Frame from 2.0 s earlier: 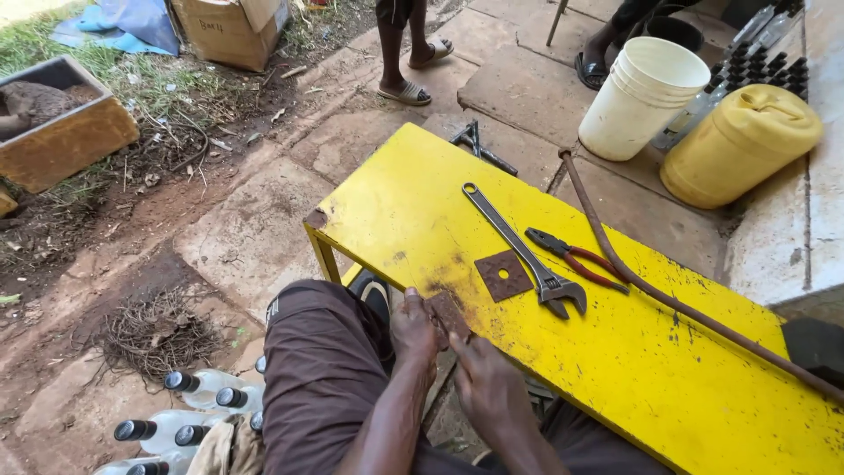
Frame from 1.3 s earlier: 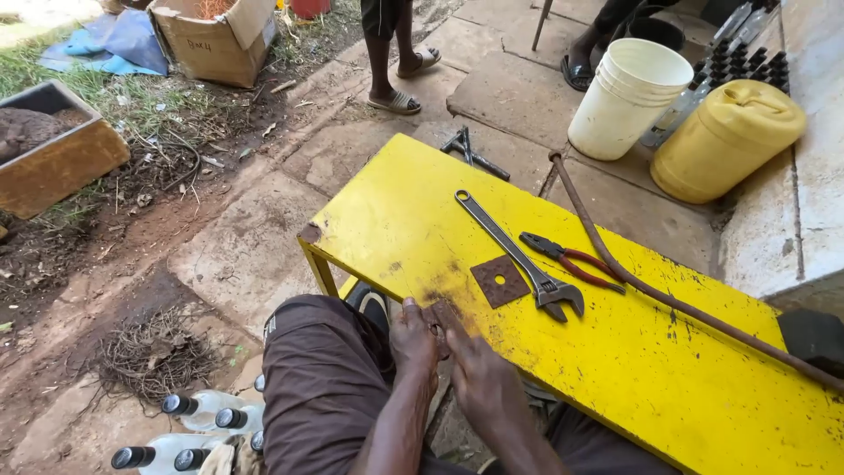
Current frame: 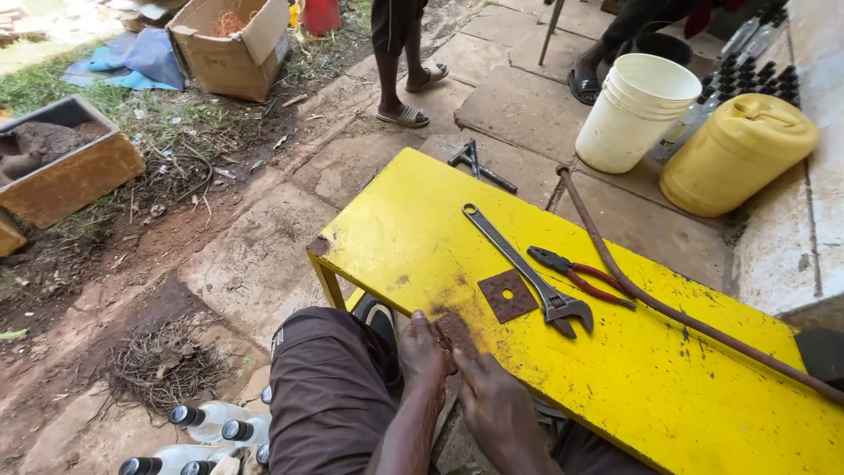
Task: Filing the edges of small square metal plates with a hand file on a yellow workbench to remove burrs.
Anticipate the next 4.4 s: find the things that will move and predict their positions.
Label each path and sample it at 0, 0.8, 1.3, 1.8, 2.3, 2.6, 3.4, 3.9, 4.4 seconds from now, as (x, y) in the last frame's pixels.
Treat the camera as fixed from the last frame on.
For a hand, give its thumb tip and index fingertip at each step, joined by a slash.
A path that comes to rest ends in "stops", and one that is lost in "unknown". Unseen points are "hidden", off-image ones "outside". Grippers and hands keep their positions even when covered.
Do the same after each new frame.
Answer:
long thin metal hand file: (443, 340) (450, 356) (449, 315) (447, 324) (445, 333) (444, 339) (446, 320) (447, 308) (445, 316)
right hand: (463, 381)/(459, 347) (463, 399)/(458, 363) (461, 353)/(459, 323) (454, 356)/(451, 327) (466, 378)/(463, 342) (458, 384)/(458, 349) (458, 365)/(449, 339) (465, 343)/(462, 318) (462, 353)/(455, 325)

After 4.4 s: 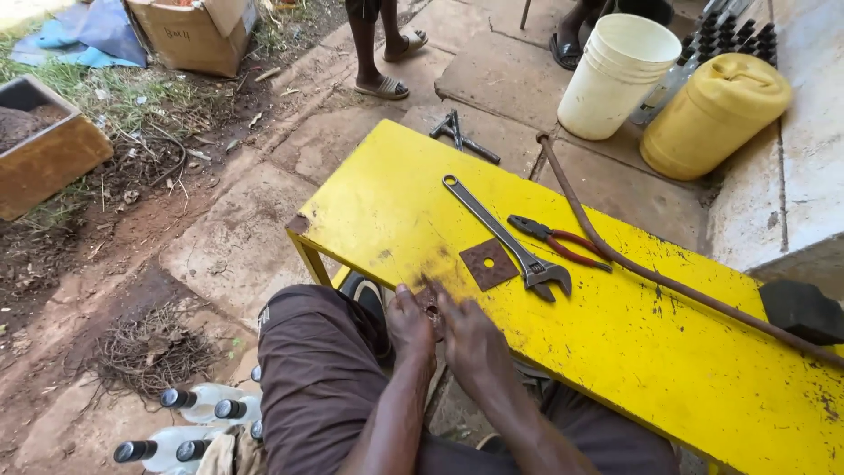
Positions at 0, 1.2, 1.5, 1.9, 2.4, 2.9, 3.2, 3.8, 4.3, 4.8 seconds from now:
rusty square metal plate with a hole: (430, 309) (442, 306) (439, 306) (440, 308) (423, 279) (428, 275) (419, 293) (442, 301) (442, 304) (419, 296)
long thin metal hand file: (429, 284) (437, 316) (434, 311) (461, 257) (532, 371) (533, 373) (525, 372) (465, 328) (445, 321) (487, 326)
left hand: (396, 285)/(421, 302) (399, 284)/(417, 294) (396, 284)/(403, 289) (398, 283)/(423, 299) (424, 270)/(418, 272) (415, 265)/(407, 270) (388, 267)/(406, 266) (370, 271)/(451, 252) (375, 279)/(453, 257) (391, 276)/(399, 258)
right hand: (446, 319)/(439, 292) (452, 355)/(445, 323) (450, 346)/(446, 317) (478, 285)/(468, 263) (525, 323)/(506, 306) (526, 326)/(509, 311) (520, 328)/(504, 319) (478, 355)/(469, 321) (465, 360)/(458, 324) (502, 348)/(501, 342)

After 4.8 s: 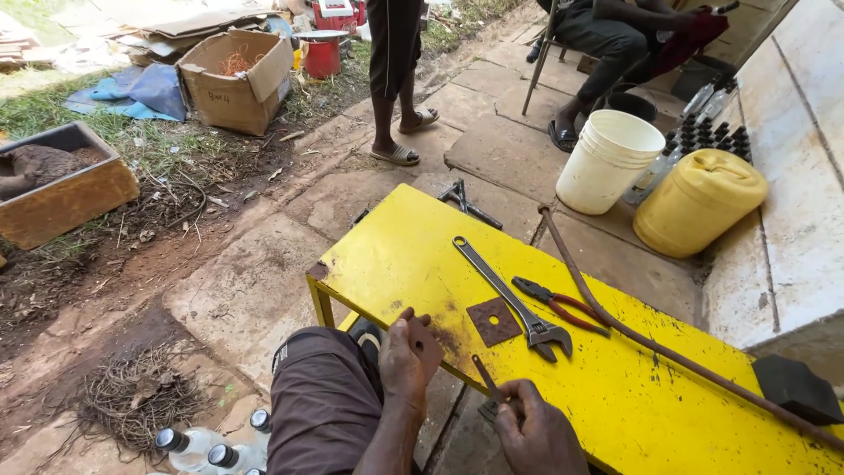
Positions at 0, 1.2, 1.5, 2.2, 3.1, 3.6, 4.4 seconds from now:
rusty square metal plate with a hole: (423, 348) (445, 368) stops
long thin metal hand file: (488, 381) (470, 380) (469, 375) (472, 369) (464, 378) (465, 372) (464, 380)
left hand: (398, 327)/(405, 311) (434, 362)/(429, 367) (434, 361)/(437, 373) (437, 361)/(449, 369) (430, 356)/(432, 373) (432, 360)/(440, 372) (434, 356)/(441, 371)
right hand: (502, 404)/(501, 399) (479, 406)/(475, 376) (475, 408)/(476, 375) (476, 402)/(477, 374) (470, 410)/(474, 378) (471, 403)/(472, 373) (474, 414)/(474, 384)

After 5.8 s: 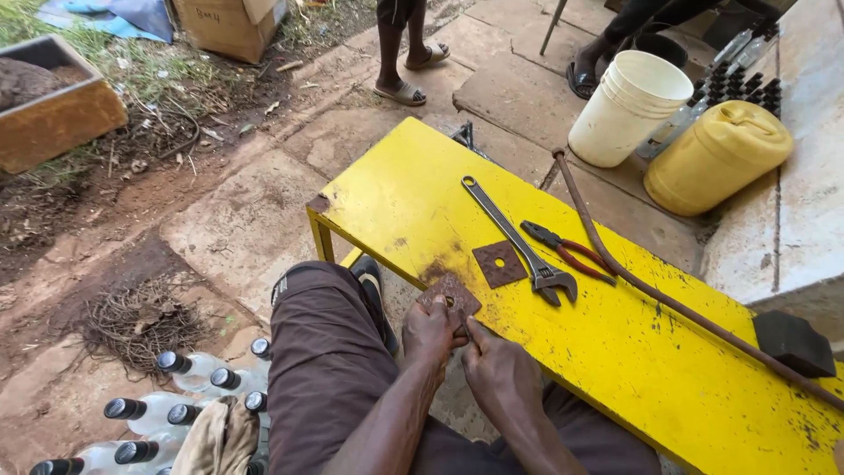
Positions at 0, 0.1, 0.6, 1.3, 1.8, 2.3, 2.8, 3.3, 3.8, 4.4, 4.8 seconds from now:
long thin metal hand file: (464, 314) (465, 320) (519, 383) (605, 351) (584, 257) (515, 217) (510, 215) (506, 212) (516, 215) (522, 210) (528, 213)
right hand: (470, 344)/(474, 317) (472, 345)/(473, 318) (506, 327)/(498, 320) (529, 321)/(519, 308) (527, 277)/(502, 293) (485, 250)/(477, 279) (477, 245)/(473, 275) (477, 252)/(476, 280) (481, 250)/(476, 279) (484, 248)/(478, 276) (489, 251)/(483, 276)

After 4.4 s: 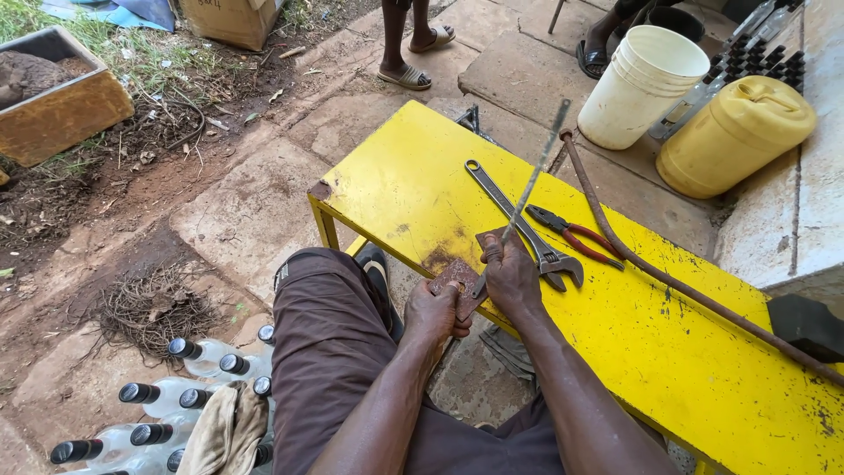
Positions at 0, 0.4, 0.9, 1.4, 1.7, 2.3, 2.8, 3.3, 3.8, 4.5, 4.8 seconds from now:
long thin metal hand file: (526, 195) (533, 198) (521, 195) (530, 201) (609, 311) (566, 377) (558, 377) (517, 317) (496, 313) (479, 290) (504, 313)
left hand: (454, 281)/(450, 288) (455, 281)/(450, 288) (453, 283)/(449, 291) (455, 283)/(448, 289) (455, 285)/(444, 284) (452, 280)/(447, 289) (429, 263)/(433, 278) (457, 280)/(447, 285) (448, 272)/(460, 296) (449, 270)/(458, 298) (460, 265)/(458, 298)
right hand: (487, 235)/(482, 263) (493, 237)/(487, 263) (483, 244)/(481, 265) (493, 247)/(483, 268) (518, 308)/(500, 308) (526, 344)/(519, 310) (559, 328)/(535, 303) (529, 331)/(519, 317) (507, 329)/(504, 302) (495, 320)/(491, 292) (515, 328)/(507, 309)

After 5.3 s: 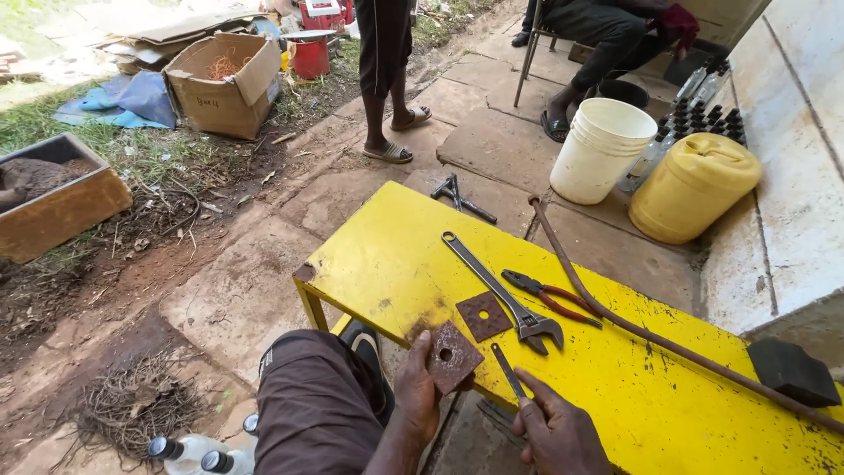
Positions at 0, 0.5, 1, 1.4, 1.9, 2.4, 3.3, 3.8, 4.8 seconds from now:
long thin metal hand file: (509, 373) (477, 358) (487, 328) (444, 378) (435, 382) hidden hidden (454, 364) (450, 381)
left hand: (425, 331)/(449, 337) (390, 333)/(448, 317) (383, 332)/(453, 313) (394, 330)/(433, 312) (382, 336)/(447, 315) (385, 336)/(451, 319) (388, 340)/(445, 320) (403, 338)/(464, 327) (384, 335)/(439, 317)
right hand: (525, 396)/(517, 369) (490, 376)/(492, 333) (501, 363)/(495, 311) (453, 396)/(447, 362) (447, 405)/(439, 370) (448, 391)/(443, 354) (448, 395)/(443, 364) (455, 378)/(451, 338) (465, 402)/(458, 371)

